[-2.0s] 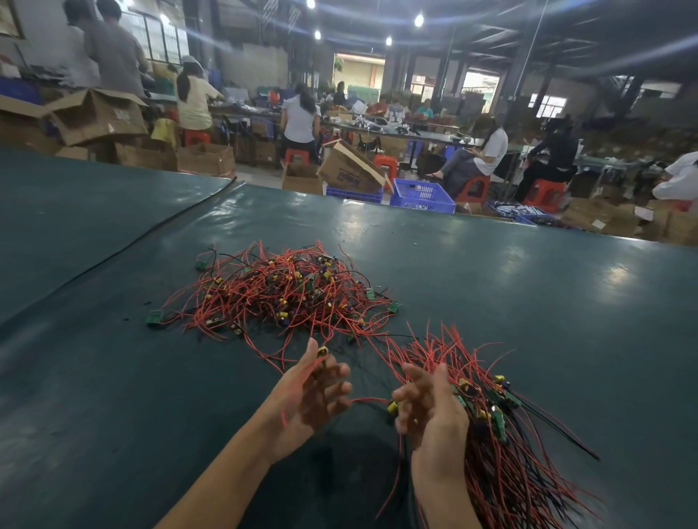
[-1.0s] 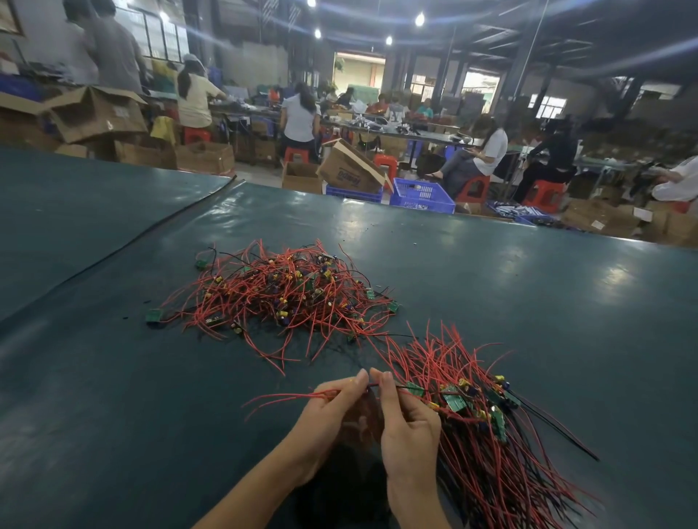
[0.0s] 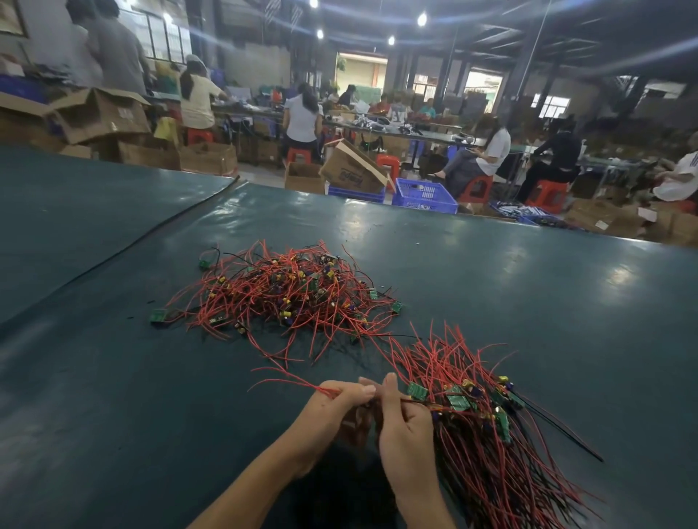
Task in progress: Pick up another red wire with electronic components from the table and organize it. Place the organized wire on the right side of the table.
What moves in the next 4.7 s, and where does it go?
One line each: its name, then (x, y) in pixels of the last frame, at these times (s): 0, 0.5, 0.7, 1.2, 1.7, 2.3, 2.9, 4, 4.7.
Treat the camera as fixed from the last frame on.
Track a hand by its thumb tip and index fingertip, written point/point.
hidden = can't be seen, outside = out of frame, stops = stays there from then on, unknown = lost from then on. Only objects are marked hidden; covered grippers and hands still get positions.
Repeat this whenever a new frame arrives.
red wire with small circuit board: (371, 395) (357, 390) (359, 397) (372, 405) (433, 403) hidden hidden hidden hidden
red wire with small circuit board: hidden hidden hidden hidden hidden hidden (320, 282) (352, 332) (329, 364)
bundle of straightened red and black wires: (489, 428) (489, 428) (489, 428) (489, 428) (489, 428) (489, 428) (489, 428) (489, 426) (512, 422)
left hand: (378, 385)/(390, 408) (364, 377)/(353, 414) (370, 383)/(356, 421) (381, 384)/(368, 439) (373, 341)/(359, 359) (337, 291)/(322, 271) (331, 291)/(324, 283) (365, 332)/(365, 322) (339, 368)/(346, 351)
right hand: (387, 374)/(351, 380) (457, 368)/(411, 367) (400, 371)/(375, 409) (397, 376)/(346, 404) (446, 382)/(402, 378) (412, 373)/(379, 377) (405, 373)/(373, 377) (382, 380)/(383, 372) (403, 375)/(392, 386)

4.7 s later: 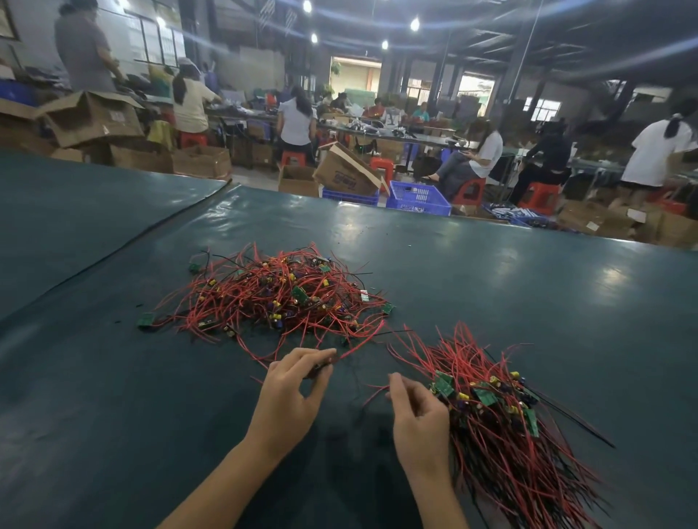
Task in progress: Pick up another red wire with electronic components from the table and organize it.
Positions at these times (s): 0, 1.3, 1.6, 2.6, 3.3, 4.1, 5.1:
red wire with small circuit board: (318, 366) (335, 388) (336, 391) (350, 393) (349, 381) (345, 387) (351, 386)
left hand: (328, 370)/(335, 353) (348, 380)/(353, 402) (348, 381)/(340, 411) (357, 387)/(342, 420) (353, 387)/(357, 384) (349, 381)/(351, 413) (369, 391)/(372, 373)
right hand: (392, 376)/(382, 387) (355, 385)/(341, 385) (385, 376)/(371, 395) (409, 379)/(388, 378) (435, 377)/(433, 361) (371, 376)/(347, 385) (362, 387)/(352, 389)

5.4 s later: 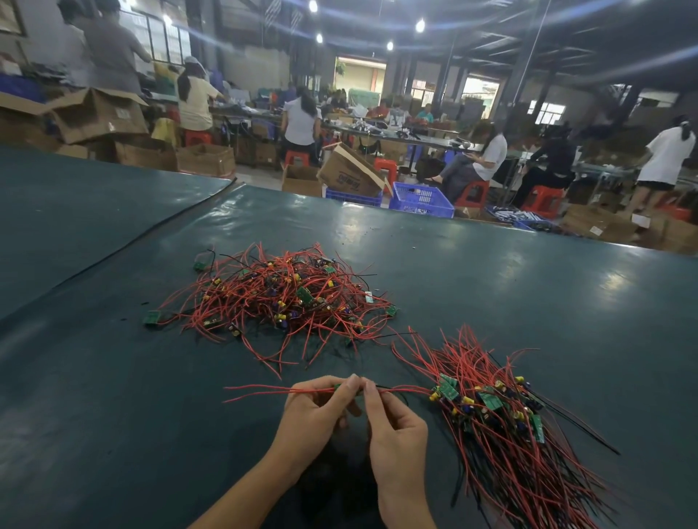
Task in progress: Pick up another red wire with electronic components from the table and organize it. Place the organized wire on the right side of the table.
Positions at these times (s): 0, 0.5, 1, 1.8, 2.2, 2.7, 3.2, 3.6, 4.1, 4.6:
red wire with small circuit board: (347, 388) (352, 398) (349, 391) (351, 392) (360, 399) (349, 383) (351, 401) (433, 393) (442, 397) (436, 394)
left hand: (357, 378)/(364, 390) (365, 392)/(372, 399) (364, 382)/(367, 388) (366, 389)/(372, 391) (372, 398)/(375, 401) (352, 375)/(365, 388) (358, 374)/(337, 428) (330, 360)/(350, 422) (336, 351)/(334, 358) (337, 285)/(339, 282)
right hand: (364, 381)/(353, 378) (375, 383)/(361, 395) (430, 377)/(418, 371) (398, 374)/(374, 377) (409, 378)/(380, 380) (443, 373)/(403, 372) (360, 390)/(335, 448) (450, 385)/(402, 413) (439, 382)/(410, 394) (421, 375)/(389, 392)

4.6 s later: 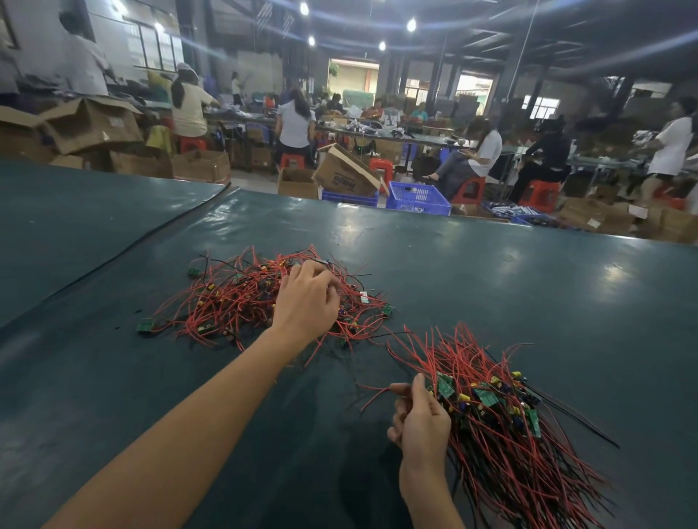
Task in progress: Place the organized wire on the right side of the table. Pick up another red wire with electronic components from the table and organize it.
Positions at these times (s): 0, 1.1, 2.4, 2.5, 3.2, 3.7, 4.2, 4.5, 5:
red wire with small circuit board: (323, 281) (296, 295) (344, 399) (345, 408) (337, 390) (326, 407) (341, 395) (365, 389) (358, 399)
left hand: (330, 287)/(333, 284) (305, 292)/(302, 280) (341, 389)/(342, 369) (338, 386)/(342, 370) (320, 366)/(330, 355) (311, 369)/(323, 358) (317, 365)/(324, 347) (321, 364)/(306, 335) (362, 379)/(370, 398)
right hand: (416, 374)/(384, 392) (404, 373)/(374, 393) (346, 399)/(335, 393) (353, 396)/(341, 412) (348, 397)/(339, 435) (329, 431)/(323, 396) (355, 390)/(343, 385) (388, 386)/(369, 380) (380, 386)/(354, 384)

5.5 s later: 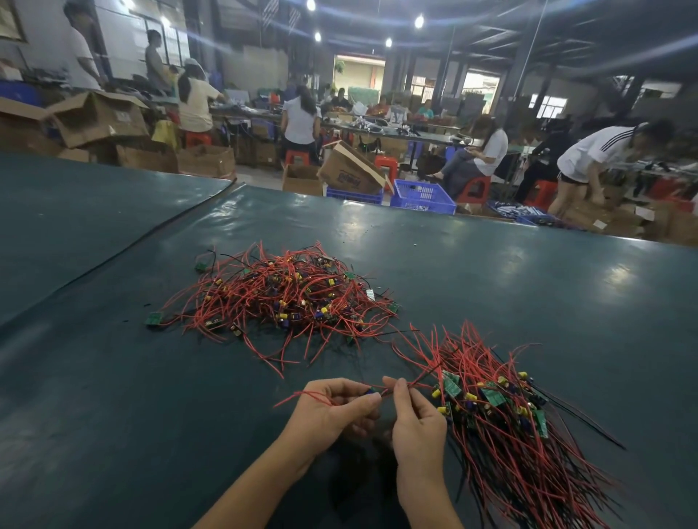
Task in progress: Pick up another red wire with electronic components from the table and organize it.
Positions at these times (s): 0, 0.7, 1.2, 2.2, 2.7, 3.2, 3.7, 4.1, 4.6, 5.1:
red wire with small circuit board: (370, 395) (357, 377) (368, 391) (382, 381) (324, 357) (351, 378) (340, 368) (331, 365) (348, 374) (356, 381)
left hand: (381, 399)/(375, 400) (366, 384)/(370, 387) (381, 398)/(376, 402) (385, 410)/(376, 372) (329, 350)/(356, 348) (366, 376)/(370, 419) (352, 365)/(352, 405) (349, 364)/(353, 398) (363, 370)/(363, 410) (372, 384)/(381, 375)
right hand: (398, 379)/(377, 381) (396, 372)/(380, 386) (417, 375)/(407, 376) (391, 376)/(380, 367) (357, 388)/(340, 421) (375, 379)/(366, 372) (433, 367)/(422, 364) (412, 370)/(389, 376) (419, 368)/(403, 367) (408, 371)/(376, 397)

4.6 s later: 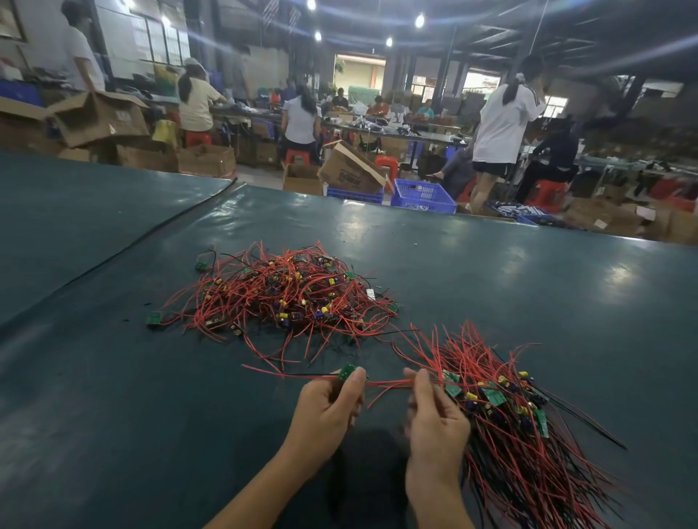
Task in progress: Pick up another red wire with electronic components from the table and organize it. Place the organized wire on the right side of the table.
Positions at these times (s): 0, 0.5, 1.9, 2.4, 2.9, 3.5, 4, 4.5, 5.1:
red wire with small circuit board: (348, 374) (356, 381) (433, 406) (434, 399) (440, 394) stops
red wire with small circuit board: hidden hidden hidden hidden hidden (325, 320) (326, 342) (364, 402) (381, 396)
left hand: (363, 370)/(363, 410) (373, 384)/(381, 375) (378, 416)/(379, 383) (377, 412)/(376, 399) (366, 402)/(370, 390) (329, 330)/(333, 320) (334, 343)/(329, 325) (371, 417)/(376, 387) (379, 397)/(368, 413)
right hand: (420, 368)/(403, 367) (408, 371)/(376, 397) (414, 395)/(427, 380) (428, 396)/(438, 362) (392, 396)/(399, 381) (388, 388)/(384, 381) (387, 389)/(382, 381) (376, 383)/(362, 389) (389, 379)/(381, 389)

